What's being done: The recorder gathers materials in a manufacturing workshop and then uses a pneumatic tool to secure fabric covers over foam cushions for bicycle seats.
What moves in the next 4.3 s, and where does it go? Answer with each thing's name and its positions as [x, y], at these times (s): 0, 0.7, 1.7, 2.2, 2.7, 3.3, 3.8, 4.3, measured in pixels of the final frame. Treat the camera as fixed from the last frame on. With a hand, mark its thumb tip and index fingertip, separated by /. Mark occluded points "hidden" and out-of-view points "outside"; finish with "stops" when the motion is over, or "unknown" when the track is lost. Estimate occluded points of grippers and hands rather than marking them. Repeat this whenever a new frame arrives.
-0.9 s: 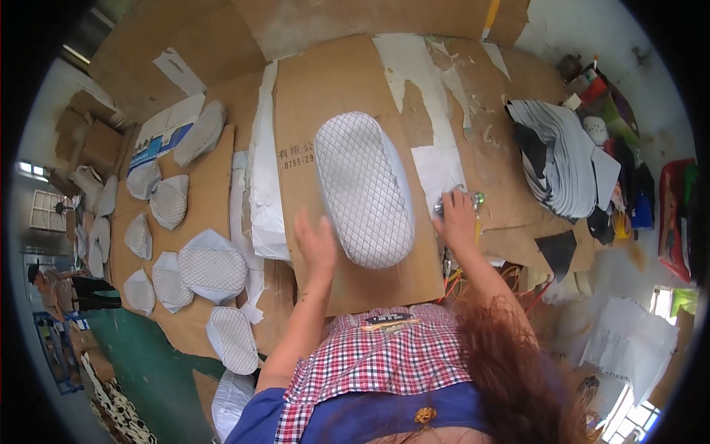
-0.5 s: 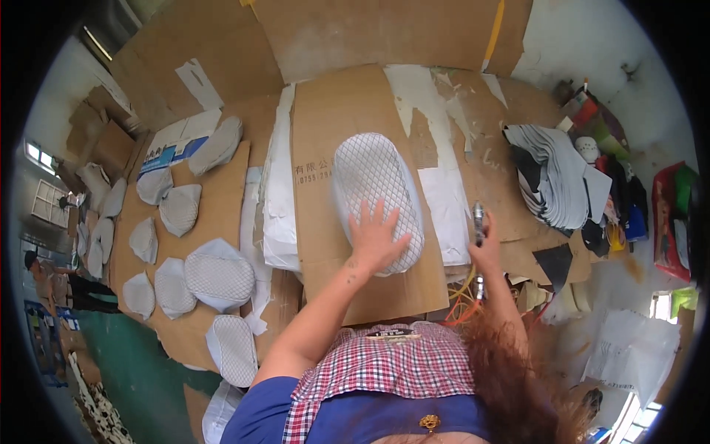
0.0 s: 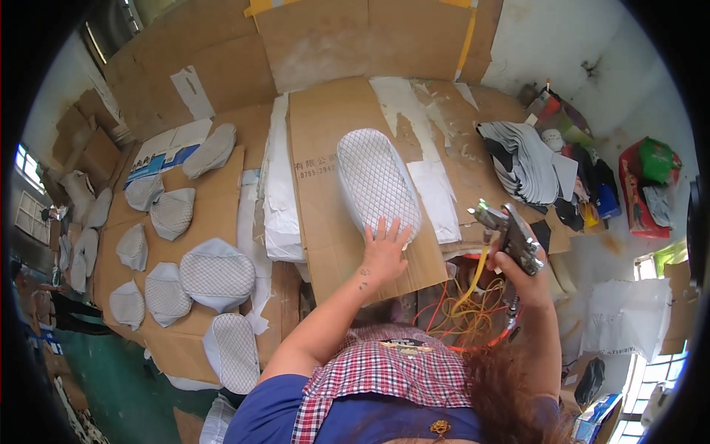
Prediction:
metal pneumatic spray gun: [515, 236] [546, 261] [564, 304] [557, 262] [559, 233] [541, 224] [446, 207] [446, 207]
white quilted seat cover: [377, 185] [377, 185] [377, 185] [377, 189] [377, 187] [374, 191] [377, 179] [367, 172]
left hand: [405, 259]/[408, 227] [354, 282]/[349, 275] [279, 298]/[279, 294] [380, 243]/[376, 243] [378, 239]/[372, 241] [371, 250]/[370, 251] [363, 225]/[364, 227] [359, 214]/[363, 216]
right hand: [499, 258]/[507, 216] [538, 290]/[539, 242] [555, 334]/[555, 286] [552, 290]/[547, 240] [555, 260]/[547, 218] [541, 244]/[529, 211] [417, 229]/[418, 219] [398, 217]/[399, 219]

